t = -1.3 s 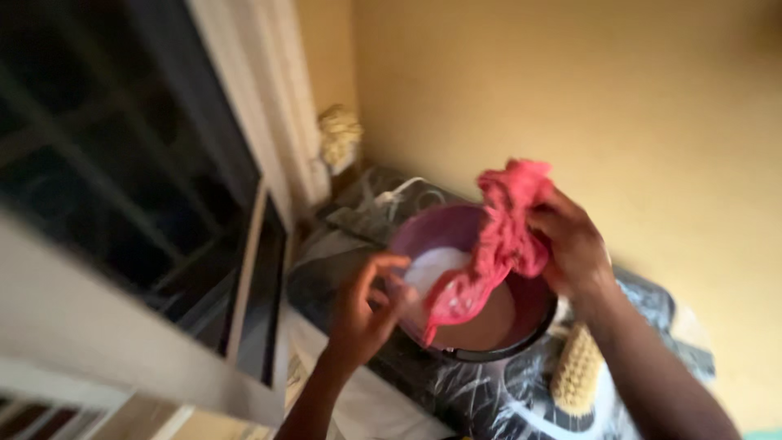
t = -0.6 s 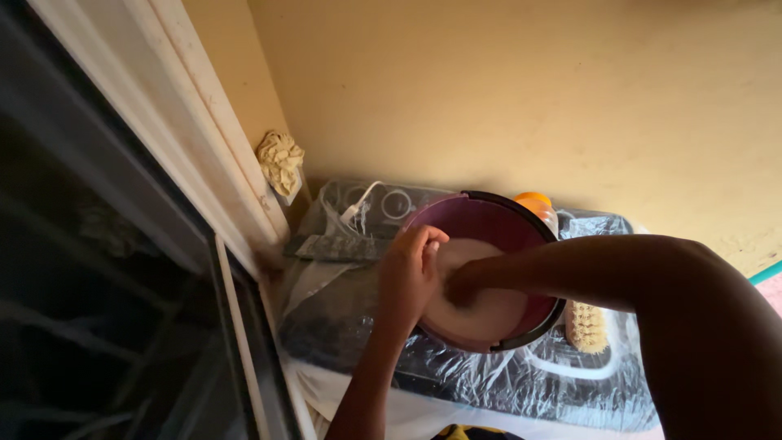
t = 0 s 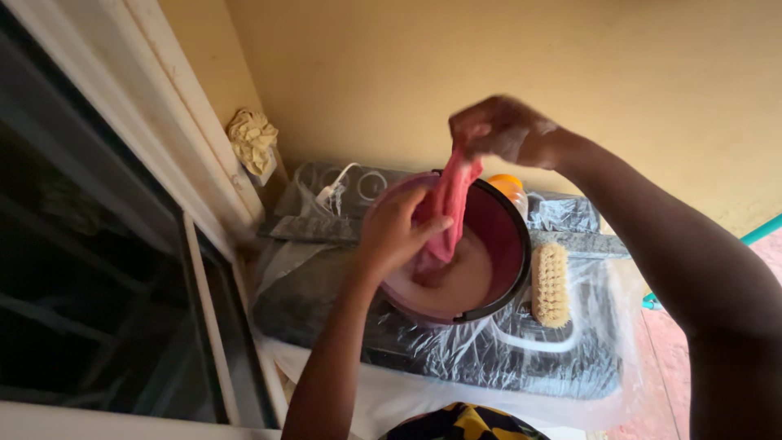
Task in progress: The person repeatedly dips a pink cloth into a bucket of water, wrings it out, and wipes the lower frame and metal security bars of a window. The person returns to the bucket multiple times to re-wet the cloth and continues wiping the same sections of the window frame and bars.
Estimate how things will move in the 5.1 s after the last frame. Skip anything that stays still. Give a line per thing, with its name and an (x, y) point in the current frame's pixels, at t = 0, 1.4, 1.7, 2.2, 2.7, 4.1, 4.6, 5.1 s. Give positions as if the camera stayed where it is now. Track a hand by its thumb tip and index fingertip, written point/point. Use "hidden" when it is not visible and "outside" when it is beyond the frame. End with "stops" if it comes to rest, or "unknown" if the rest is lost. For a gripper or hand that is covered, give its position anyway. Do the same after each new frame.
pink cloth: (452, 205) (447, 241) (461, 196) (438, 227) (446, 211) (438, 252) (442, 235) (450, 214)
left hand: (448, 219)/(433, 183) (438, 243)/(424, 216) (469, 260)/(454, 231) (438, 220)/(418, 211) (428, 221)/(411, 199) (458, 241)/(455, 238) (448, 251)/(435, 243) (436, 214)/(432, 209)
right hand: (465, 157)/(469, 160) (458, 244)/(443, 240) (480, 144)/(481, 151) (464, 241)/(459, 233) (464, 236)/(440, 209) (468, 252)/(429, 212) (457, 236)/(439, 215) (453, 228)/(443, 211)

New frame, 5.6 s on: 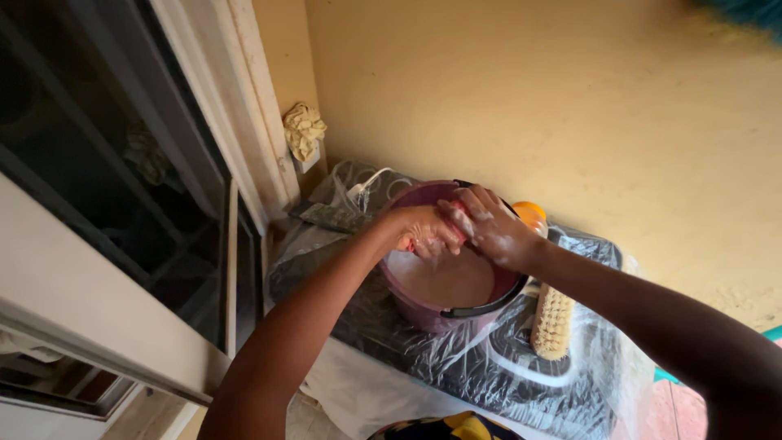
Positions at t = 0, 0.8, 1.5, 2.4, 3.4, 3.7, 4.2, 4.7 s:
pink cloth: (447, 216) (441, 213) (434, 210) hidden (448, 214) (450, 211) (406, 273) (256, 399)
left hand: (455, 246)/(453, 242) (443, 231)/(432, 219) (445, 240)/(431, 228) (444, 241)/(441, 239) (450, 215)/(436, 210) (463, 226)/(442, 189) (374, 273)/(384, 247) outside/(185, 419)
right hand: (466, 240)/(443, 200) (451, 244)/(438, 227) (463, 244)/(441, 195) (448, 247)/(443, 219) (455, 231)/(439, 213) (451, 235)/(440, 200) (417, 260)/(407, 256) (309, 348)/(321, 359)

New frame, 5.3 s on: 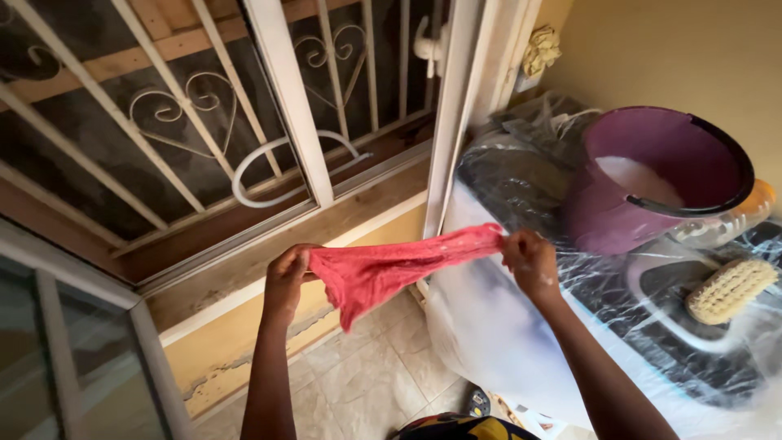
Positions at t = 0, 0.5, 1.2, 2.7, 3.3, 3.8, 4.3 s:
pink cloth: (385, 266) (373, 273) (345, 308) (313, 267) (337, 204) (355, 181) (403, 107)
left hand: (305, 251)/(320, 249) (309, 274)/(326, 263) (326, 284)/(335, 281) (314, 272)/(296, 246) (315, 212)/(308, 206) (325, 182)/(327, 187) (340, 181)/(341, 187)
right hand: (506, 239)/(506, 252) (429, 260)/(412, 261) (364, 293)/(343, 297) (325, 296)/(318, 242) (354, 175)/(337, 178) (377, 156)/(364, 159) (396, 92)/(404, 96)

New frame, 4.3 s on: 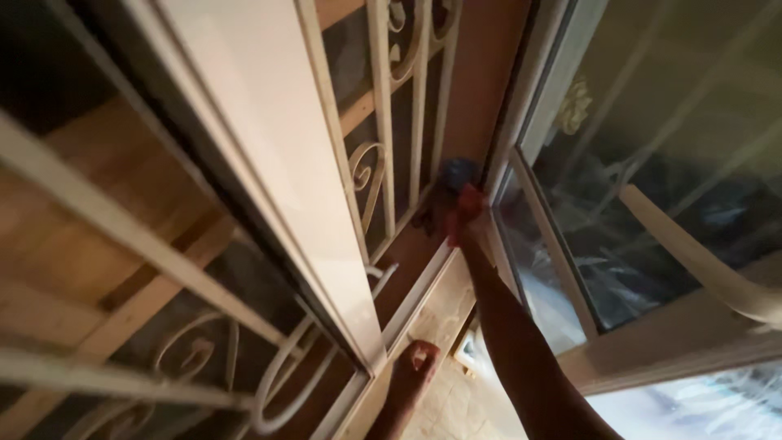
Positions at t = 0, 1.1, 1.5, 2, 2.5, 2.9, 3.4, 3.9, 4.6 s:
pink cloth: (464, 210) (454, 234) (440, 259) (456, 229) (430, 282) (467, 210) (434, 264) (437, 274) (440, 287)
left hand: (435, 353)/(435, 355) (433, 338)/(435, 339) (428, 331)/(427, 333) (424, 329)/(423, 329) (431, 331)/(431, 332) (435, 331)/(434, 334) (422, 355)/(422, 360) (412, 369)/(413, 375) (391, 402)/(395, 406)
right hand: (452, 195)/(457, 194) (436, 247)/(445, 232) (427, 254)/(436, 242) (442, 238)/(450, 229) (417, 284)/(419, 273) (436, 242)/(442, 230) (418, 268)/(421, 249) (387, 336)/(386, 319) (416, 297)/(415, 291)

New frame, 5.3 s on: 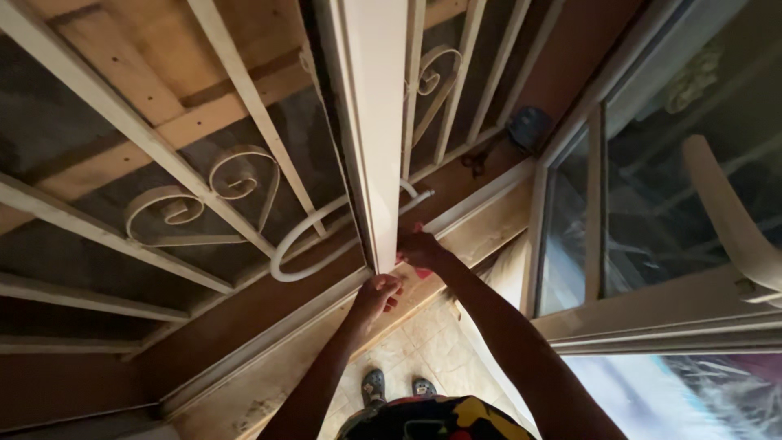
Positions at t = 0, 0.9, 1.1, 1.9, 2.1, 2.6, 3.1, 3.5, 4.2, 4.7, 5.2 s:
pink cloth: (420, 259) (424, 278) (440, 271) (392, 343) (380, 353) (279, 398) (207, 396) (169, 395) (252, 364) (173, 410) (187, 412)
left hand: (396, 283)/(399, 286) (384, 283)/(387, 286) (383, 290)/(385, 291) (379, 329)/(385, 327) (352, 351)/(352, 350) (235, 401)/(243, 393) outside outside outside outside outside
right hand: (397, 253)/(390, 245) (407, 267)/(404, 265) (423, 266)/(424, 265) (404, 338)/(389, 319) (402, 327)/(395, 318) (305, 410)/(292, 384) (207, 390)/(166, 379) (115, 409)/(97, 408) (214, 369)/(194, 359) (120, 427)/(120, 426) outside

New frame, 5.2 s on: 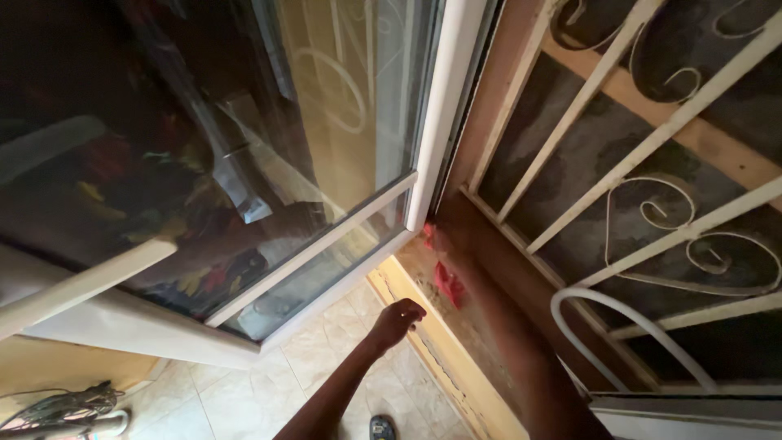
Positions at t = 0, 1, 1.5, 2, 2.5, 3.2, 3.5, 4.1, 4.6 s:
pink cloth: (442, 266) (436, 266) (447, 274) (434, 263) (490, 331) (516, 400) (531, 417) (461, 419) (505, 412)
left hand: (417, 313)/(422, 315) (418, 308)/(423, 310) (423, 304)/(428, 307) (429, 300)/(434, 303) (447, 309)/(452, 313) (463, 332)/(468, 338) (460, 335)/(464, 341) (480, 366)/(480, 364) (508, 397)/(514, 380)
right hand: (429, 225)/(424, 226) (438, 239)/(433, 220) (443, 233)/(440, 232) (429, 223)/(424, 222) (496, 286)/(492, 299) (548, 362)/(552, 359) (567, 372)/(569, 375) (476, 393)/(481, 386) (555, 409)/(549, 408)

